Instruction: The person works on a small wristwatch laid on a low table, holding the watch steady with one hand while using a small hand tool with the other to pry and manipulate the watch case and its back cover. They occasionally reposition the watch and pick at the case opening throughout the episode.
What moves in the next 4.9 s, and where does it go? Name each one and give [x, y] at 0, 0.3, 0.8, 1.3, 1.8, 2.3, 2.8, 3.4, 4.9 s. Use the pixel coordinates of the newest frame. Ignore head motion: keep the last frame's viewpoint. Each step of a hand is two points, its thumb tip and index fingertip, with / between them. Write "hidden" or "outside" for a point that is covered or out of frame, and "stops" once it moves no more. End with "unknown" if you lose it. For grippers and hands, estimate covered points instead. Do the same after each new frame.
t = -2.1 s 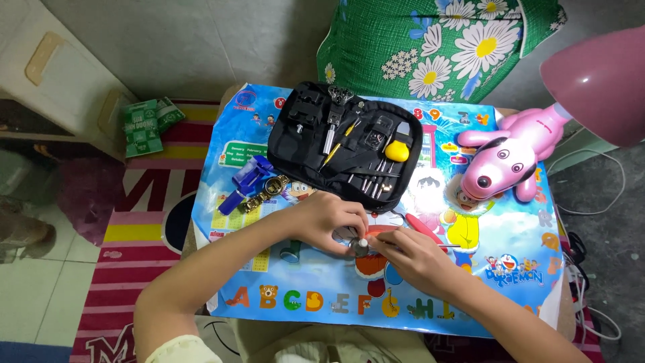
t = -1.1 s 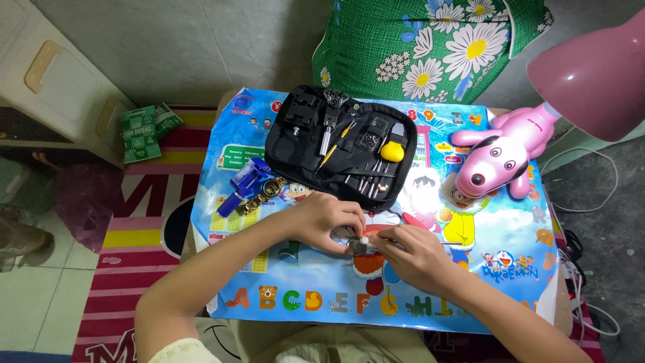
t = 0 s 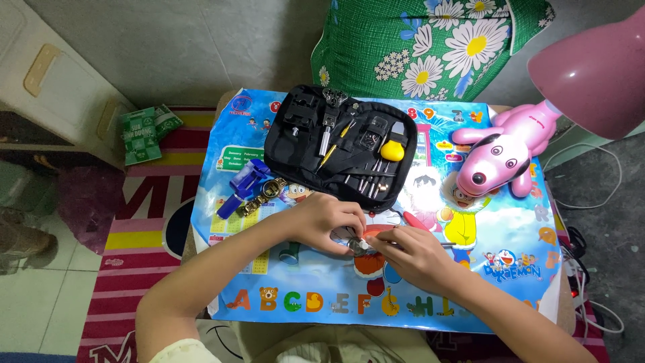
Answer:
right hand: [381, 244]/[371, 242] [382, 245]/[372, 241] [380, 247]/[371, 243] [380, 247]/[370, 243] [380, 245]/[371, 240] [381, 246]/[372, 240] [381, 255]/[371, 248] stops

